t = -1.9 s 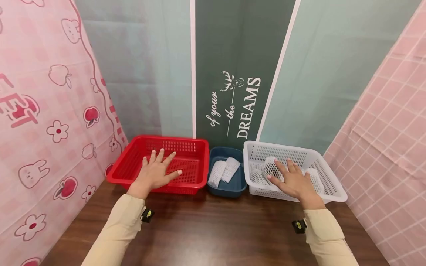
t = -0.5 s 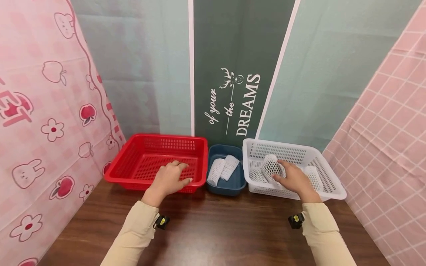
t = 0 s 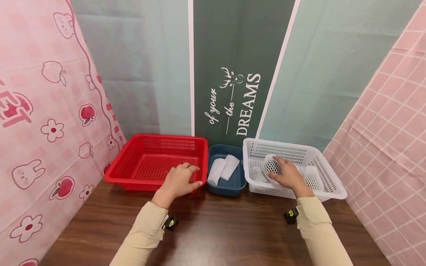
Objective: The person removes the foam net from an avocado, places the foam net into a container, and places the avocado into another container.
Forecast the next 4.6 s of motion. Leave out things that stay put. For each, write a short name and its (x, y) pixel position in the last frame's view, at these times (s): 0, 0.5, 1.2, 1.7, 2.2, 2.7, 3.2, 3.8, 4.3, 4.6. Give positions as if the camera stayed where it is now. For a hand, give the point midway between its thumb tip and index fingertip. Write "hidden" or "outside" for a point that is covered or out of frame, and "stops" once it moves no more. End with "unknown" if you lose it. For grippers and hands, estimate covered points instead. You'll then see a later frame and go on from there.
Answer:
dark green avocado: (272, 166) (271, 166) (269, 167) (270, 159) (268, 160) (262, 166) (255, 172) (244, 180) (236, 188) (230, 192)
white foam net: (271, 165) (270, 164) (269, 165) (270, 158) (268, 159) (261, 165) (253, 170) (242, 179) (234, 187) (228, 191)
left hand: (203, 179) (212, 181) (213, 184) (209, 175) (207, 177) (205, 186) (201, 191) (195, 196) (193, 203) (191, 206)
right hand: (278, 167) (277, 166) (271, 169) (273, 160) (269, 162) (267, 166) (260, 173) (248, 182) (241, 189) (237, 195)

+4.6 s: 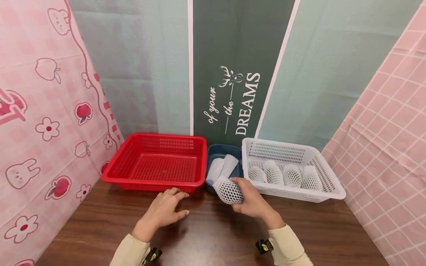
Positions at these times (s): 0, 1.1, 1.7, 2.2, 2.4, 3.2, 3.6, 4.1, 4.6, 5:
dark green avocado: (229, 192) (221, 205) (223, 206) (223, 206) (223, 206) (224, 207) (225, 208) (224, 208) (221, 208) (220, 209)
white foam net: (228, 191) (220, 204) (222, 206) stops
left hand: (190, 207) (183, 208) (187, 205) (190, 205) (197, 206) (207, 201) (212, 202) (214, 207) (217, 210) (215, 211)
right hand: (237, 195) (228, 206) (229, 201) (231, 203) (232, 205) (238, 212) stops

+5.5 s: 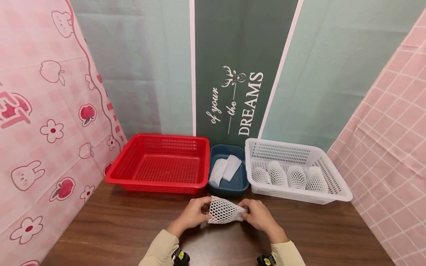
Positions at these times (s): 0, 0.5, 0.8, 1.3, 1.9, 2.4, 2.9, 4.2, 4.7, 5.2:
dark green avocado: (220, 211) (218, 209) (216, 209) (214, 208) (211, 208) (210, 208) (210, 207) (207, 208) (206, 208) (201, 209)
left hand: (217, 212) (215, 211) (214, 211) (212, 210) (209, 210) (209, 210) (210, 208) (214, 211) (208, 211) (203, 211)
right hand: (244, 214) (245, 214) (245, 214) (246, 213) (246, 213) (247, 213) (243, 209) (232, 212) (238, 212) (244, 211)

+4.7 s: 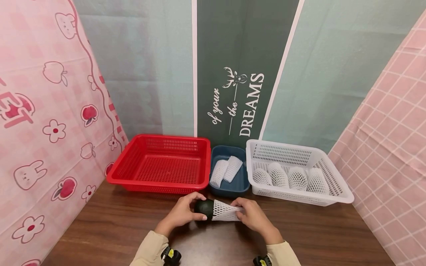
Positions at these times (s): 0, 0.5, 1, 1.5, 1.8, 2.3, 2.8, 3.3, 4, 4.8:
dark green avocado: (206, 209) (202, 210) (200, 210) (193, 210) (188, 209) (179, 207) (171, 208) (164, 210) (167, 205) (170, 191)
white foam net: (226, 211) (231, 211) (233, 210) (232, 204) (233, 195) (231, 182) (231, 168) stops
left hand: (209, 211) (204, 211) (201, 212) (194, 211) (189, 212) (180, 210) (172, 210) (166, 210) (170, 204) (173, 190)
right hand: (239, 212) (245, 212) (247, 213) (247, 203) (247, 196) (242, 185) (240, 174) (236, 177) (232, 186) (224, 190)

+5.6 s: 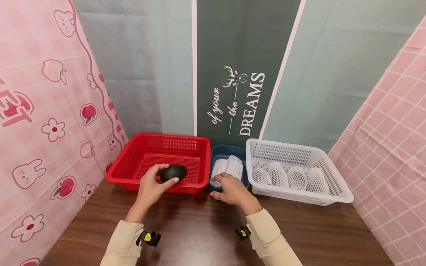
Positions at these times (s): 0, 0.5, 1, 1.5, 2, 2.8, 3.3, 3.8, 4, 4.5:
dark green avocado: (173, 174) (164, 161) stops
left hand: (175, 175) (176, 172) (181, 179) (196, 186) (207, 192) (220, 200) (227, 206) (230, 207) stops
right hand: (215, 189) (213, 190) (217, 191) (227, 191) (235, 189) (249, 182) (257, 178) (263, 176) stops

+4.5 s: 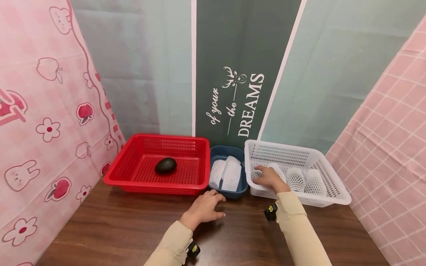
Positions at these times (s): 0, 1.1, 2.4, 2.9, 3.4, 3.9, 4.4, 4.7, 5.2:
avocado in white foam net: (258, 174) (257, 174) (259, 163) (259, 165) (259, 167) (253, 176) (244, 183) (237, 189) (229, 196)
left hand: (229, 210) (228, 212) (230, 211) (221, 210) (211, 211) (204, 212) (197, 211) (193, 212) (187, 212)
right hand: (259, 177) (258, 178) (265, 164) (269, 166) (270, 171) (264, 180) (251, 189) (246, 195) (239, 200)

